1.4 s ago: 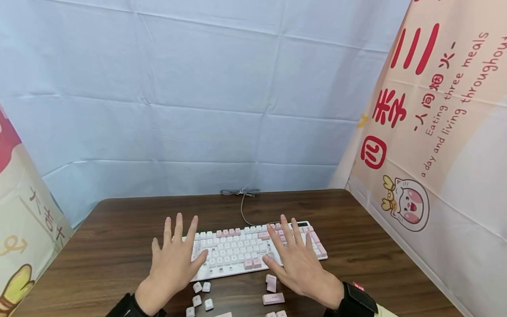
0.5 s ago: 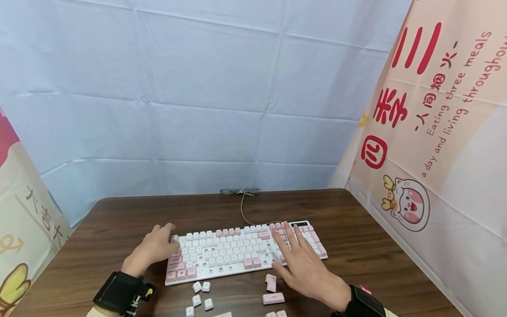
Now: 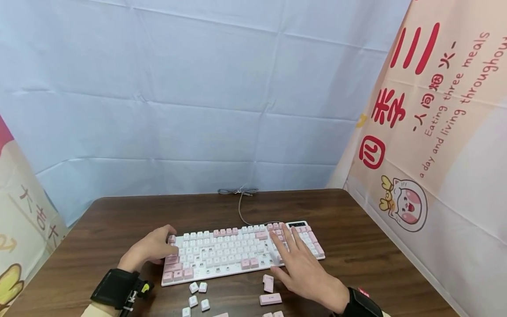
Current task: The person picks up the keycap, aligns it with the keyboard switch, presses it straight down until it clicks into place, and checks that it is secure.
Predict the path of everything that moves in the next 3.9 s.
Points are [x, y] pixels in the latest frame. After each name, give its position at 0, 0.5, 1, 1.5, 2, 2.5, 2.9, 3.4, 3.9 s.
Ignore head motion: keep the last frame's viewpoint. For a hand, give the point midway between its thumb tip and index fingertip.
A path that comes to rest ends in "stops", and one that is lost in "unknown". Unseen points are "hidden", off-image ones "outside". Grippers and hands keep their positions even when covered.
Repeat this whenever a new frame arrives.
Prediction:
right hand: [277, 248] [279, 261] [275, 274] [270, 276] [271, 279] [274, 282] [274, 284] [273, 285] [276, 281]

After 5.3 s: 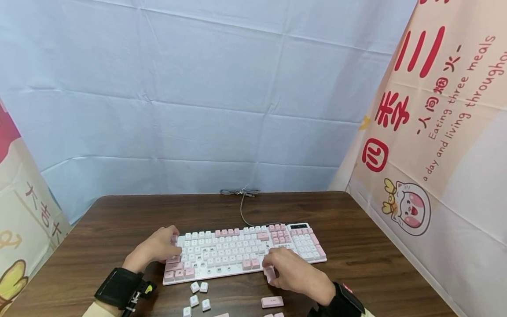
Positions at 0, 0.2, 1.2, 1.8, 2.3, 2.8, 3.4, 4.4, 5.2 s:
pink L-shaped Enter keycap: [269, 274] [269, 273] [271, 263] [272, 259] [274, 255] [274, 251] [275, 248] [271, 244] [270, 242]
right hand: [274, 276] [274, 276] [276, 264] [278, 258] [280, 256] [281, 252] [280, 249] [276, 247] [274, 245]

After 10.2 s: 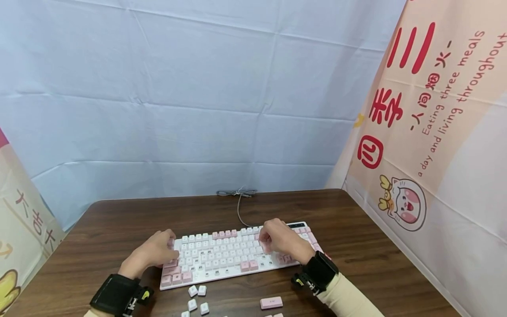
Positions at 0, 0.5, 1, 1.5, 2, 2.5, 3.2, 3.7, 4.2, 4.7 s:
right hand: [270, 244] [270, 245] [270, 243] [270, 246] [269, 246] [269, 244] [270, 257] [269, 268] [272, 279] [273, 291]

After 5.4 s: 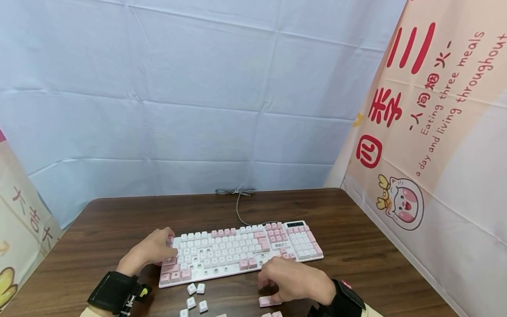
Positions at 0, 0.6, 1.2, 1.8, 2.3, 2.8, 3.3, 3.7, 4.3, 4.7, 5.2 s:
long pink Shift keycap: [269, 300] [269, 296] [269, 296] [268, 295] [269, 289] [271, 280] [271, 277] [270, 273] [272, 264] [271, 261] [270, 258]
right hand: [269, 297] [275, 296] [275, 297] [276, 295] [275, 290] [277, 282] [276, 278] [277, 274] [277, 266] [276, 262] [276, 259]

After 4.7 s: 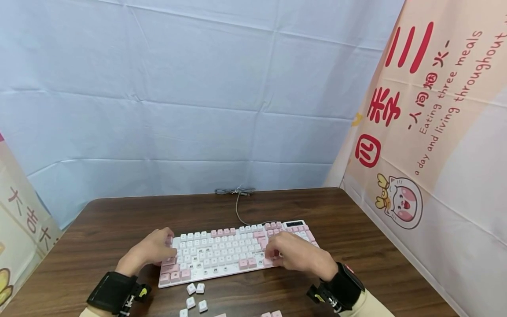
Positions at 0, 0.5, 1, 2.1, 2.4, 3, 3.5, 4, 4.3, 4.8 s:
long pink Shift keycap: [271, 261] [270, 257] [269, 255] [267, 255] [267, 255] [266, 254] [265, 254] stops
right hand: [276, 262] [275, 259] [274, 257] [272, 256] [272, 255] [274, 254] [273, 253] stops

